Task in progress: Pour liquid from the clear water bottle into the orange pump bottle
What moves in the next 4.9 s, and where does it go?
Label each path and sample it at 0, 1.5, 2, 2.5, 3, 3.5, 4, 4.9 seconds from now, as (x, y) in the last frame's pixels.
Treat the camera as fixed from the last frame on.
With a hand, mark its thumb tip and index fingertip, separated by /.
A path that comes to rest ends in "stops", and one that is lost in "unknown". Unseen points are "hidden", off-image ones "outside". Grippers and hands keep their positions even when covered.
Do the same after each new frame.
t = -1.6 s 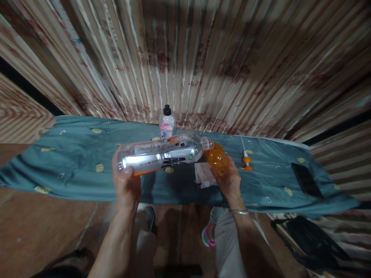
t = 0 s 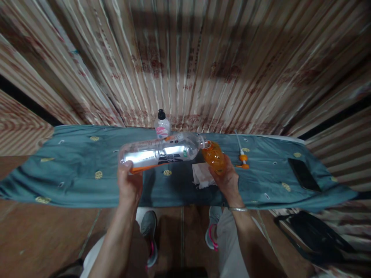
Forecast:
large clear water bottle with silver label: (163, 152) (156, 156) stops
left hand: (132, 159)/(131, 148) (133, 165)/(128, 151) (134, 167)/(126, 152) (134, 169)/(124, 150) (132, 170)/(120, 148) (132, 170)/(121, 149) (131, 169)/(118, 148) (131, 169)/(118, 148)

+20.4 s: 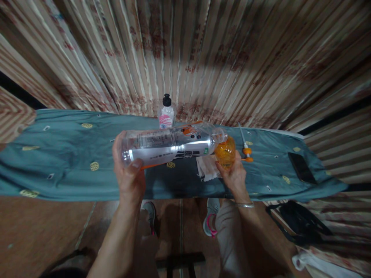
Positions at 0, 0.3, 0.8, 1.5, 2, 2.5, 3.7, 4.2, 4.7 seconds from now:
left hand: (143, 161)/(123, 135) (143, 160)/(123, 134) (143, 161)/(126, 135) (143, 161)/(129, 140) (142, 161)/(130, 141) (143, 161)/(129, 141) (143, 161)/(129, 139) (143, 160)/(129, 141) (141, 161)/(129, 137)

